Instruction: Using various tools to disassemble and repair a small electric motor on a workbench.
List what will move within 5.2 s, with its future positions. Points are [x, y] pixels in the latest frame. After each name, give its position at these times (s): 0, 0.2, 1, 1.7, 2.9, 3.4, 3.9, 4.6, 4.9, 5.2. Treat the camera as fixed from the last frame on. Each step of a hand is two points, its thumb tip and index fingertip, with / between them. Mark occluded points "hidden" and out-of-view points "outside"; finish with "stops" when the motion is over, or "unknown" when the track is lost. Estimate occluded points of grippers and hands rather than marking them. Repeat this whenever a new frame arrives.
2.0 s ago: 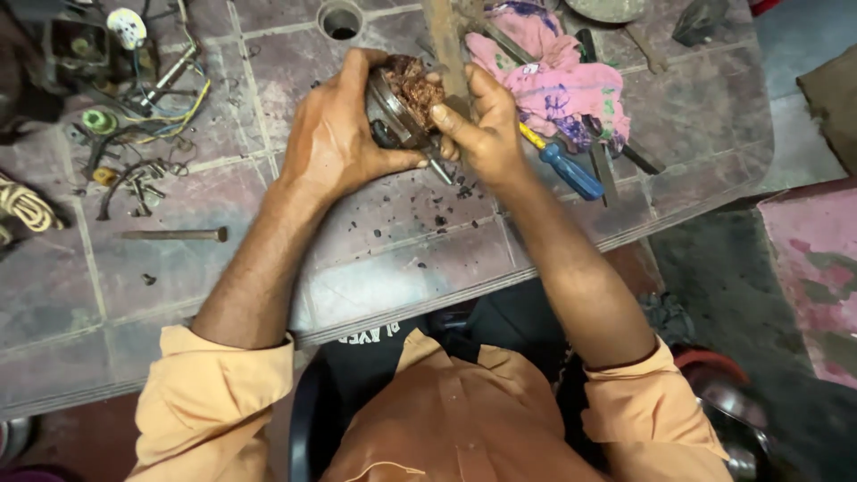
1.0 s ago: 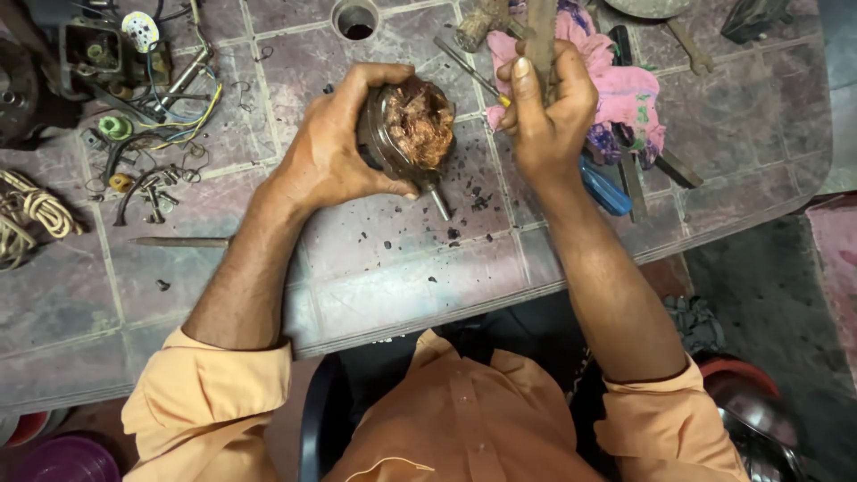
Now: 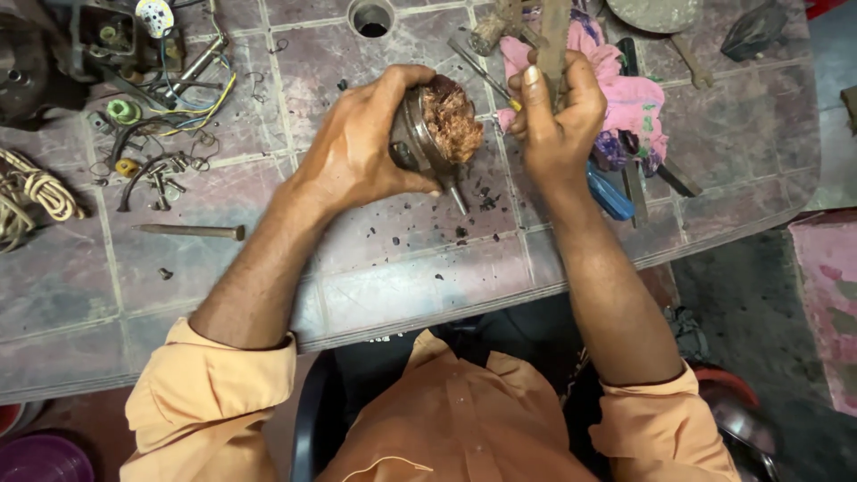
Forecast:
round motor stator with copper windings: [438, 126] [439, 118] [435, 113] [439, 114] [438, 112] [430, 107] [441, 127] [458, 147] [429, 122] [420, 112]
rusty hacksaw blade: [553, 43] [578, 35] [573, 187] [536, 173] [513, 214] [494, 190] [424, 87] [442, 103] [398, 63] [408, 86]
left hand: [439, 193]/[428, 74] [441, 183]/[423, 68] [446, 173]/[413, 68] [448, 177]/[413, 73] [448, 172]/[409, 70] [450, 176]/[382, 69] [452, 190]/[404, 96] [462, 209]/[416, 114] [445, 175]/[387, 83] [442, 170]/[373, 70]
right hand: [530, 69]/[531, 65] [557, 69]/[549, 69] [720, 289]/[652, 208] [682, 282]/[595, 189] [633, 305]/[569, 229] [559, 294]/[542, 247] [504, 236]/[472, 167] [521, 242]/[499, 178] [466, 160]/[433, 87] [502, 223]/[469, 154]

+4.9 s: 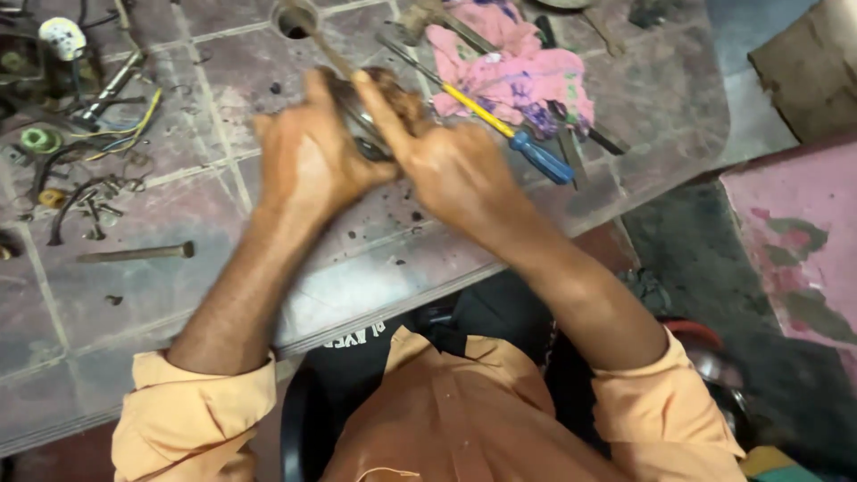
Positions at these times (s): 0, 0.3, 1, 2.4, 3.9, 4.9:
round motor stator with copper windings: [375, 112] [365, 104] [368, 102] [383, 128] [391, 130] [391, 129]
rusty hacksaw blade: [335, 56] [348, 78] [333, 55] [356, 79] [542, 163] [449, 188]
left hand: [399, 163]/[328, 80] [396, 158]/[312, 68] [398, 157]/[316, 78] [399, 181]/[333, 98] [405, 191]/[344, 79] [410, 190]/[332, 70]
right hand: [416, 144]/[373, 75] [461, 200]/[417, 136] [428, 154]/[383, 84] [451, 192]/[414, 127] [567, 269]/[555, 255] [523, 280]/[501, 239]

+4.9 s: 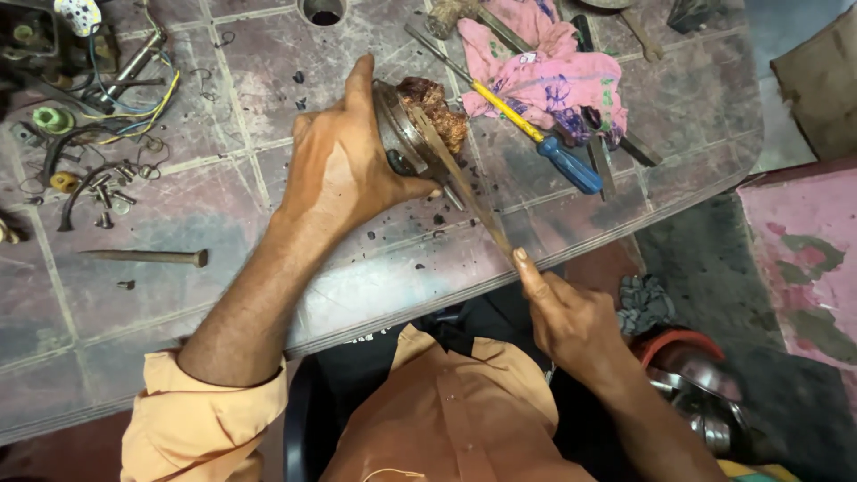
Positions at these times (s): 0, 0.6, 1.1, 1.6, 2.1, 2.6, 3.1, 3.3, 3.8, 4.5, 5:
round motor stator with copper windings: [416, 125] [419, 125] [396, 113] [393, 114] [374, 98] [363, 90] [362, 97] [363, 89] [372, 95] [370, 78] [355, 83]
rusty hacksaw blade: [469, 190] [409, 90] [414, 131] [371, 69] [446, 171] [379, 89] [326, 46] [340, 50] [355, 56] [399, 98] [391, 116]
left hand: [429, 190]/[360, 54] [422, 188]/[368, 87] [423, 175]/[355, 75] [412, 163]/[350, 72] [394, 161]/[314, 59] [385, 151]/[291, 50] [386, 155]/[311, 49] [382, 151]/[306, 52] [385, 165]/[312, 41] [387, 145]/[307, 28] [371, 144]/[301, 25]
right hand: [534, 291]/[519, 250] [490, 235]/[464, 175] [496, 256]/[472, 198] [444, 156]/[412, 99] [527, 279]/[504, 231] [474, 215]/[442, 152] [421, 150]/[373, 80] [429, 158]/[387, 92] [450, 181]/[411, 108] [480, 226]/[456, 170] [488, 234]/[459, 178]

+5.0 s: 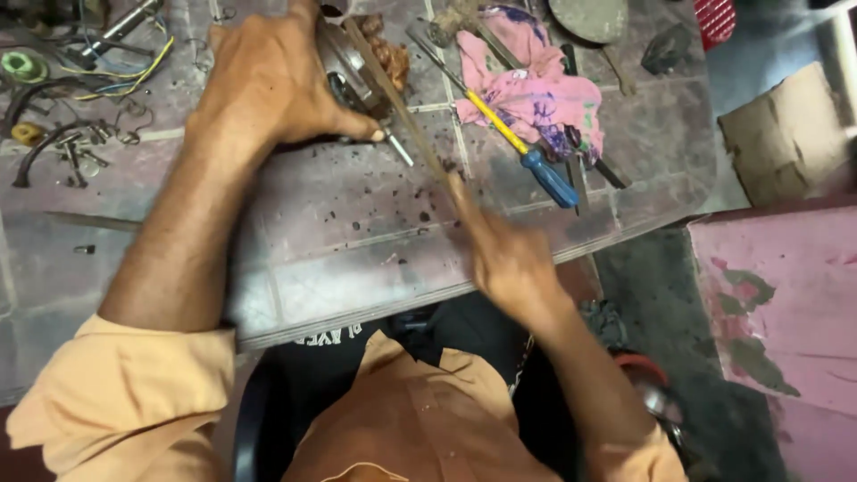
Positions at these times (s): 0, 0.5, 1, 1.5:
round motor stator with copper windings: [362, 67] [371, 72] [398, 109] [398, 103]
rusty hacksaw blade: [396, 102] [381, 8] [482, 91] [410, 77]
left hand: [372, 130]/[313, 2] [378, 143]/[315, 18] [393, 179]/[358, 59] [401, 175]/[369, 53]
right hand: [480, 229]/[459, 169] [441, 131]/[442, 57] [493, 202]/[482, 195] [458, 194]/[460, 187]

